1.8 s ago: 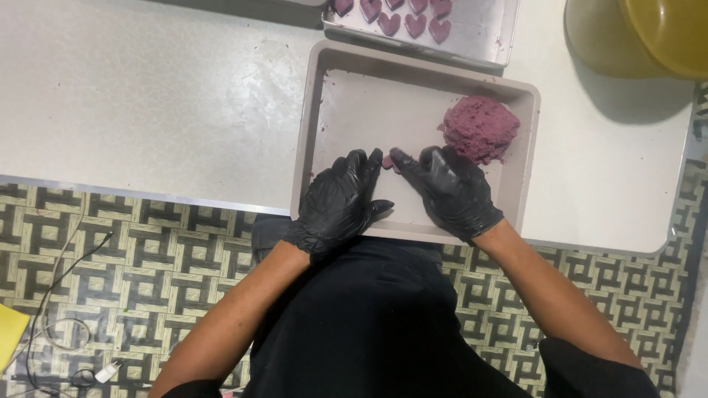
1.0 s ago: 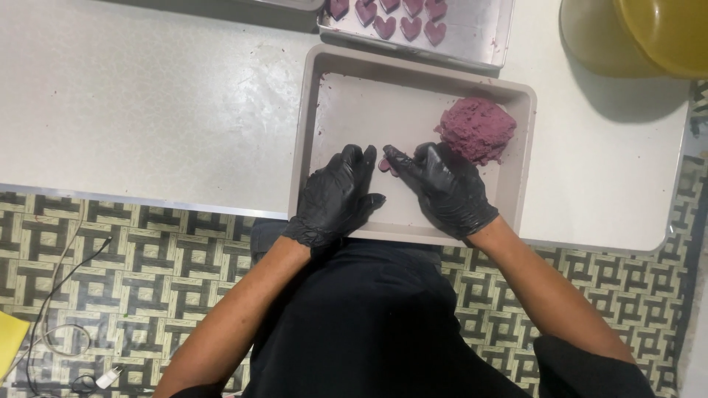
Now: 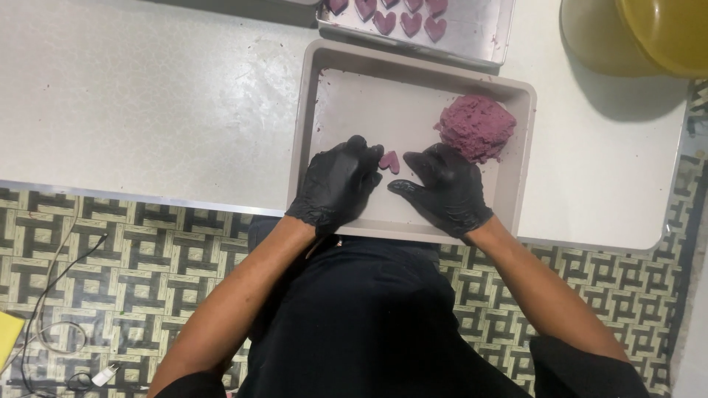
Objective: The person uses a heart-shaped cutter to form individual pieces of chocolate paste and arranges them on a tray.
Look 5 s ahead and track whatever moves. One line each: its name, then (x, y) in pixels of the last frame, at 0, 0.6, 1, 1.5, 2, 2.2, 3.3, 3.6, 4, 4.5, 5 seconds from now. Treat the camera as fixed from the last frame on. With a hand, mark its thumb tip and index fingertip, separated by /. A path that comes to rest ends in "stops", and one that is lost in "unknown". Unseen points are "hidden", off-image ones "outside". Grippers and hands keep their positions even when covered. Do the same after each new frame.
heart-shaped metal cutter: (388, 163) (390, 162) (389, 163) (388, 163) (389, 163) (389, 162) (390, 161) (389, 151) (371, 119) stops
left hand: (377, 176)/(383, 156) (385, 169)/(378, 170) (384, 172)/(377, 174) (382, 172)/(376, 166) (379, 169)/(375, 169) (377, 167)/(374, 170) (379, 164)/(373, 169) (386, 155)/(382, 146) (365, 118)/(368, 120) (359, 106)/(364, 114) (361, 107)/(365, 112)
right hand: (394, 184)/(407, 160) (407, 166)/(400, 159) (419, 167)/(411, 155) (396, 182)/(398, 143) (387, 180)/(384, 159) (387, 178)/(385, 157) (392, 178)/(384, 153) (393, 169)/(387, 137) (404, 146)/(387, 117) (386, 155)/(371, 145) (379, 152)/(376, 159)

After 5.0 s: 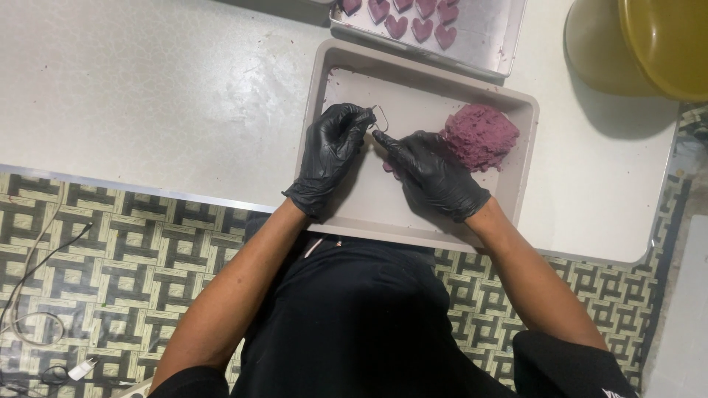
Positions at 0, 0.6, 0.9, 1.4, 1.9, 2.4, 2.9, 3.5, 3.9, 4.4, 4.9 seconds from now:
heart-shaped metal cutter: (379, 118) (379, 118) (380, 118) (380, 119) (390, 128) (401, 161) (398, 160) (397, 160) (391, 130) stops
purple paste heart: (392, 169) (397, 177) (400, 184) (405, 198) (493, 82) (490, 3) (472, 3) stops
left hand: (370, 110)/(374, 115) (370, 106)/(371, 110) (369, 106)/(372, 110) (370, 106)/(370, 111) (383, 118)/(383, 139) (395, 151)/(387, 170) (387, 151)/(385, 166) (390, 151)/(384, 165) (380, 127)/(385, 140) (379, 123)/(384, 138) (382, 130)/(388, 125)
right hand: (389, 156)/(384, 163) (400, 172)/(391, 170) (408, 182)/(390, 177) (409, 204)/(400, 195) (482, 87)/(488, 55) (487, 15)/outside (467, 8)/outside (512, 6)/outside (493, 53)/(484, 36) (509, 32)/(502, 30) (493, 44)/(498, 43)

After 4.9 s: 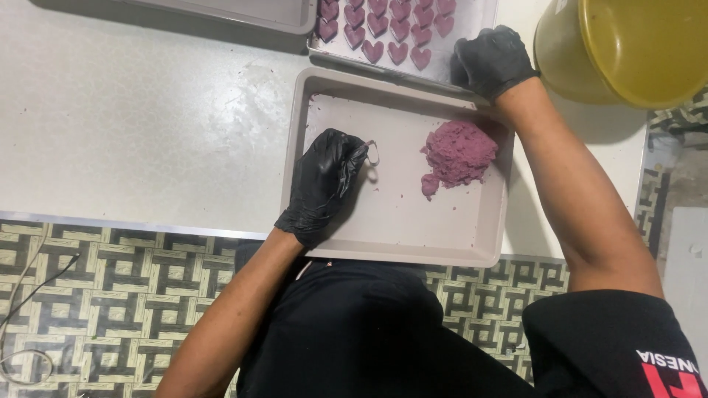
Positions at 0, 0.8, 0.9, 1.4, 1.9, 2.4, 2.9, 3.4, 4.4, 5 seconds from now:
heart-shaped metal cutter: (371, 151) (352, 134) (352, 133) (355, 134) (354, 135) (364, 144) (383, 180) (382, 179) (385, 182) (383, 185)
small lump of purple paste: (429, 185) (429, 185) (429, 185) (429, 185) (429, 185) (429, 185) (431, 189) (419, 170) (395, 179) (387, 180)
left hand: (365, 156)/(370, 152) (337, 127)/(339, 135) (341, 134)/(343, 140) (344, 129)/(344, 135) (340, 128)/(342, 135) (351, 139)/(351, 144) (381, 177)/(377, 184) (390, 203)/(375, 180) (379, 199)/(373, 183) (376, 194)/(371, 196)
right hand: (468, 63)/(473, 63) (371, 191)/(365, 184) (373, 197)/(363, 188) (407, 198)/(388, 176) (370, 181)/(356, 164) (447, 186)/(441, 172) (431, 194)/(426, 182) (407, 184)/(405, 160) (386, 181)/(386, 165) (386, 184)/(384, 180)

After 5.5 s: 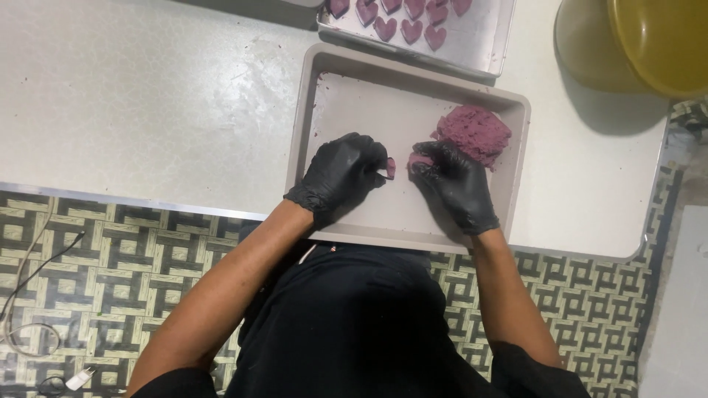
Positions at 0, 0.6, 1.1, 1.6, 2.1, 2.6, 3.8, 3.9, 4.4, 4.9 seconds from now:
heart-shaped metal cutter: (387, 169) (390, 175) (395, 178) stops
small lump of purple paste: (419, 161) (413, 172) (405, 174) (399, 178) stops
left hand: (381, 180)/(385, 170) (383, 184)/(387, 172) (387, 187)/(388, 180) (391, 181)/(391, 183) (386, 186)/(391, 180) (384, 180)/(393, 182) (381, 206)/(383, 185) (382, 208)/(386, 182) (390, 223)/(396, 179) (386, 221)/(393, 189)
right hand: (416, 162)/(418, 143) (404, 181)/(407, 161) (405, 176)/(407, 155) (406, 185)/(400, 177) (431, 170)/(427, 159) (395, 181)/(393, 167) (405, 198)/(402, 185) (404, 198)/(399, 187) (395, 180)/(392, 169) (398, 171)/(389, 166)

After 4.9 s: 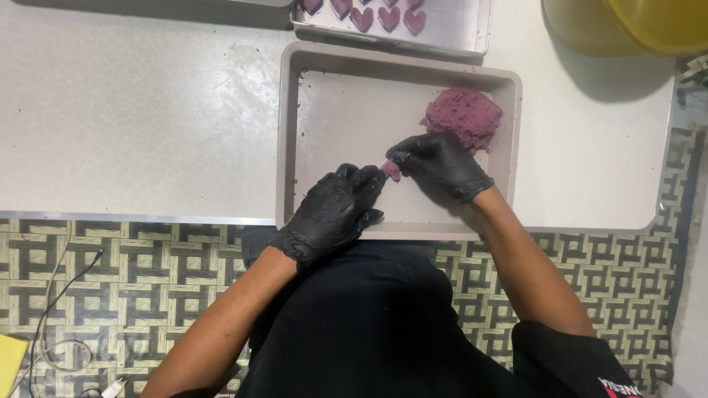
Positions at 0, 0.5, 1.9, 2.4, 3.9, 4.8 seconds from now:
left hand: (382, 214)/(385, 181) (383, 216)/(385, 183) (395, 220)/(398, 165) (377, 208)/(373, 162) (365, 207)/(372, 170) (364, 206)/(372, 162)
right hand: (388, 163)/(379, 159) (385, 166)/(376, 163) (407, 163)/(406, 152) (394, 186)/(381, 154) (379, 185)/(375, 170) (374, 191)/(374, 163)

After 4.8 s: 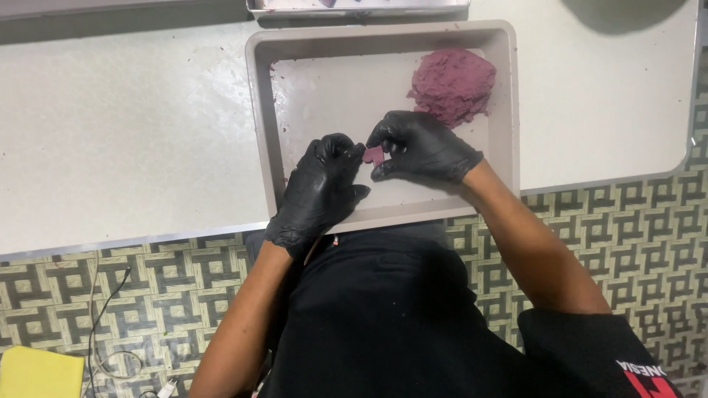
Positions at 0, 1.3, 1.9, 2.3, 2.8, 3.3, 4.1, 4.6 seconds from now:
left hand: (365, 197)/(366, 150) (361, 188)/(357, 150) (357, 183)/(354, 154) (362, 185)/(352, 148) (370, 187)/(370, 158) (373, 185)/(370, 168) stops
right hand: (371, 182)/(367, 152) (371, 147)/(374, 143) (364, 152)/(361, 160) (396, 167)/(378, 154) (376, 186)/(378, 159) (384, 157)/(385, 157) (370, 176)/(377, 150) (369, 176)/(376, 153)

